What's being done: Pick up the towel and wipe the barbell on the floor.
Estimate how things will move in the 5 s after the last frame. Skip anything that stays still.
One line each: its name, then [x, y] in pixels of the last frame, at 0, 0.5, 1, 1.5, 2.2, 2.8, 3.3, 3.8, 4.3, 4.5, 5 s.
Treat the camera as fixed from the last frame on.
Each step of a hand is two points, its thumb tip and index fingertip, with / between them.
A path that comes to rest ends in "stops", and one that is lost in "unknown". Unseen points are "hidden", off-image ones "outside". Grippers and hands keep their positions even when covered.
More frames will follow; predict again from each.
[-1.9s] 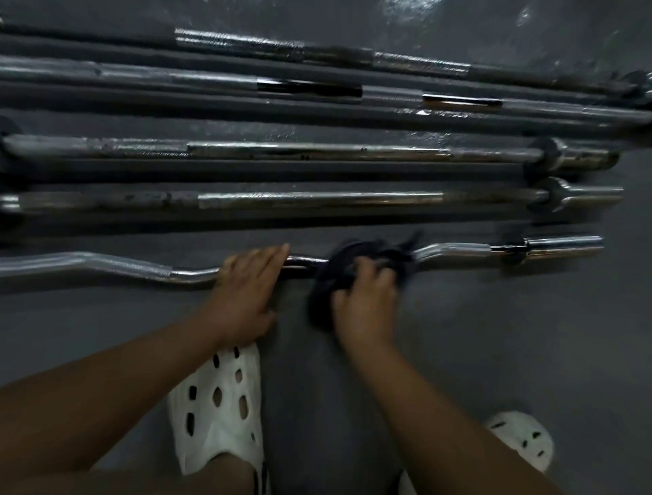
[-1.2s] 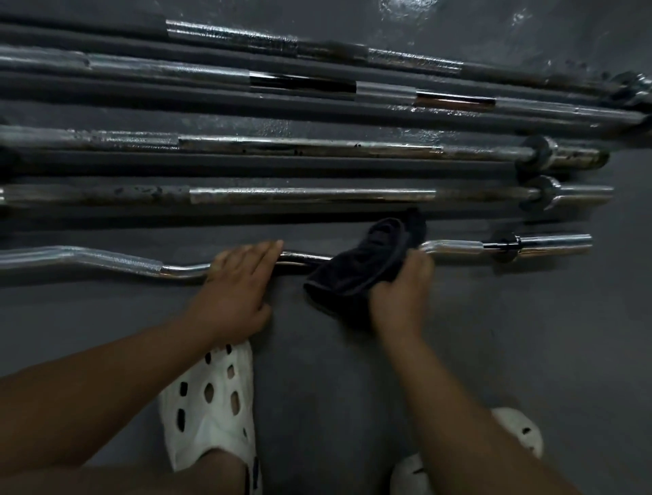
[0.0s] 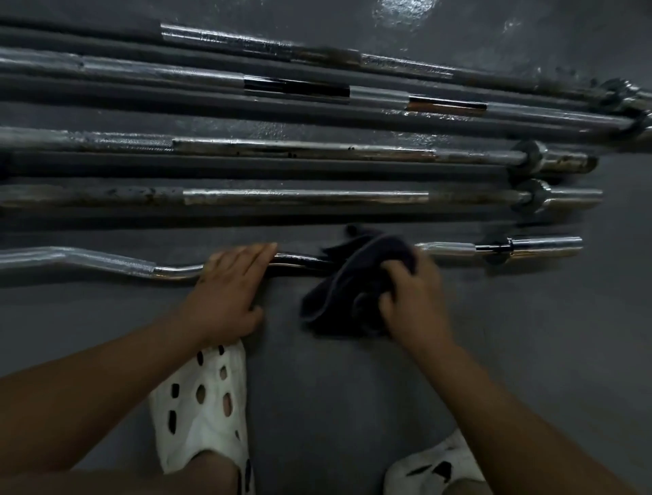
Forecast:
dark towel: [357, 284] [411, 256] [302, 272] [314, 289] [278, 286] [388, 269] [323, 277] [351, 262] [357, 276] [344, 288] [330, 273]
left hand: [255, 313]/[268, 246] [259, 312]/[272, 246] [260, 314]/[267, 250] [256, 316]/[270, 248] [257, 313]/[262, 259] [256, 313]/[270, 246] stops
right hand: [381, 297]/[380, 268] [389, 272]/[435, 244] [289, 312]/[311, 284] [328, 297]/[328, 248] [285, 296]/[290, 248] [383, 277]/[417, 254] [318, 309]/[328, 276] [365, 245]/[378, 224] [358, 280]/[373, 268] [387, 271]/[391, 263] [341, 272]/[353, 259]

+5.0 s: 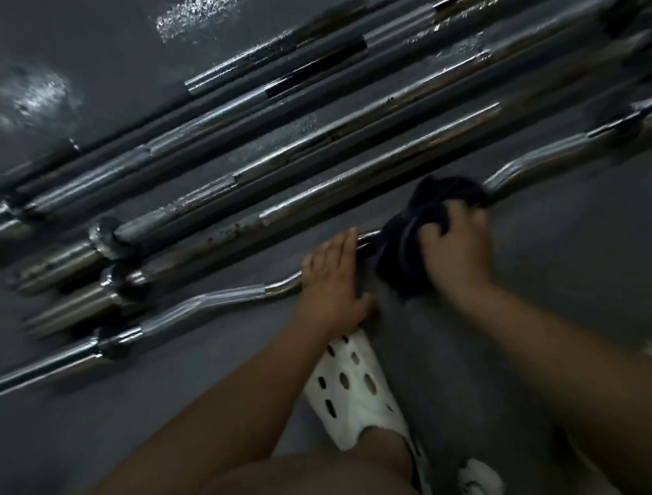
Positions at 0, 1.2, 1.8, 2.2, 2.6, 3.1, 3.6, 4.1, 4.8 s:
dark towel: [418, 235] [402, 225] [371, 259] [424, 309] [424, 380] [360, 279] [250, 303] [311, 278] [259, 310]
left hand: [368, 295]/[349, 230] [367, 294]/[349, 228] [367, 295]/[352, 245] [330, 310]/[309, 240] [251, 445]/[238, 322] [192, 364]/[198, 309] [210, 359]/[210, 294] [214, 355]/[212, 291] [217, 345]/[216, 292]
right hand: [429, 229]/[436, 212] [379, 260]/[423, 228] [377, 288]/[381, 253] [428, 315]/[439, 298] [418, 376]/[448, 365] [363, 269]/[361, 210] [259, 300]/[251, 269] [329, 279]/[327, 245] [264, 301]/[265, 270]

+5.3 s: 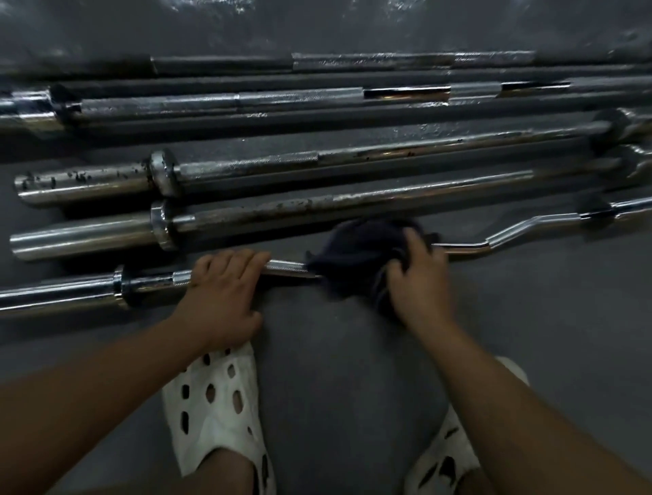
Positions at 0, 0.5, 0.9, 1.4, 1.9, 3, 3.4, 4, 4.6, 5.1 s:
dark towel: [367, 260] [363, 259] [360, 263] [286, 301] [300, 289] [290, 269] [299, 259] [361, 257] [290, 300] [358, 302]
left hand: [253, 317]/[259, 258] [254, 321]/[259, 259] [255, 323]/[261, 259] [253, 317]/[265, 249] [253, 319]/[259, 249] [252, 318]/[260, 246] [253, 318]/[262, 246] stops
right hand: [391, 265]/[406, 232] [350, 274]/[370, 244] [343, 271]/[361, 249] [277, 295]/[289, 257] [317, 275]/[321, 251] [291, 302]/[295, 276] [301, 290]/[298, 258] [384, 277]/[388, 245] [272, 300]/[280, 288] [369, 283]/[372, 262]

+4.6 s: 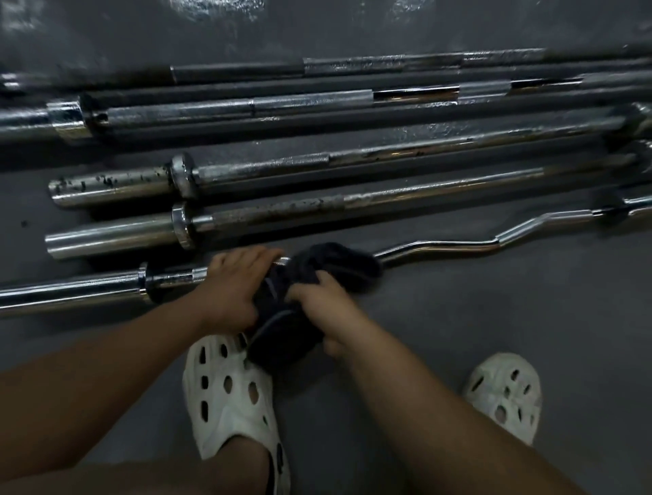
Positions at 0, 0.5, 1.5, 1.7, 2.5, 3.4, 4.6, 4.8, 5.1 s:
dark towel: [304, 296] [369, 299] [327, 269] [363, 261] [383, 257] [322, 373] [163, 283] [239, 274] [187, 291]
left hand: [272, 307]/[282, 246] [266, 313]/[279, 248] [261, 309]/[279, 244] [260, 309]/[278, 244] [253, 308]/[277, 249] [116, 407]/[101, 289] [127, 301]/[131, 275] [120, 333]/[131, 289] [133, 337]/[135, 311]
right hand: [286, 296]/[293, 285] [379, 280]/[383, 260] [336, 307]/[326, 278] [386, 274]/[385, 236] [391, 279]/[396, 246] [345, 366]/[341, 315] [163, 327]/[153, 287] [255, 295]/[247, 259] [208, 308]/[194, 285]

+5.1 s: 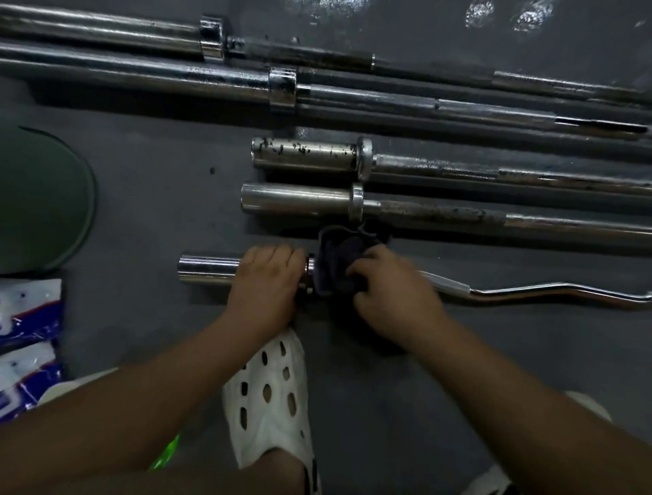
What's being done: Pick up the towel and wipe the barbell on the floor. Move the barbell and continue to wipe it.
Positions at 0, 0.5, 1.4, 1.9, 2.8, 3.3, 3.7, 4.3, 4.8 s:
dark towel: [346, 267] [336, 258] [342, 265] [362, 282] [433, 292] [427, 292] [405, 338] outside outside
left hand: [284, 296]/[291, 273] [300, 319]/[299, 261] [307, 286]/[302, 246] [308, 307]/[303, 247] [315, 305]/[305, 239] [310, 305]/[303, 236] [377, 364]/[353, 267] outside [568, 330]/[562, 277]
right hand: [366, 289]/[351, 264] [343, 300]/[330, 246] [351, 318]/[333, 262] [388, 313]/[366, 262] [448, 320]/[458, 268] [435, 311]/[456, 265] [435, 341]/[412, 316] outside outside

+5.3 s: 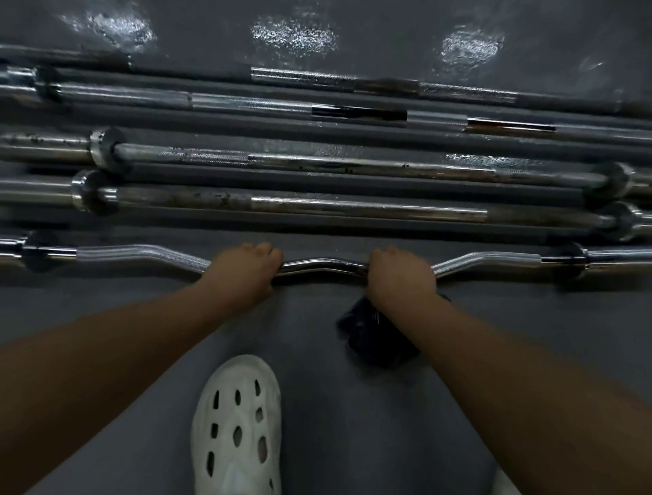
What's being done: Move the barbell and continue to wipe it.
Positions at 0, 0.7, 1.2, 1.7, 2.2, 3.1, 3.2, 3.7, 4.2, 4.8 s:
dark towel: [379, 332] [379, 332] [379, 332] [401, 390] [557, 298] [546, 312] [491, 335] [534, 351] [530, 345] [506, 349]
chrome EZ curl barbell: [324, 264] [323, 278] [324, 298] [316, 291] [315, 306] stops
left hand: [268, 279]/[271, 261] [260, 274]/[266, 264] [258, 300]/[264, 285] [262, 309]/[272, 288] [441, 311]/[441, 263] [437, 348]/[442, 282] [434, 355]/[444, 288] [431, 353]/[441, 289] [425, 353]/[440, 291] [426, 358]/[432, 289]
right hand: [381, 273]/[380, 266] [398, 282]/[393, 273] [403, 323]/[401, 292] [397, 420]/[393, 372] [539, 303]/[565, 271] [507, 347]/[522, 302] [490, 346]/[489, 299] [542, 358]/[552, 315] [518, 364]/[539, 327] [517, 338]/[523, 318]

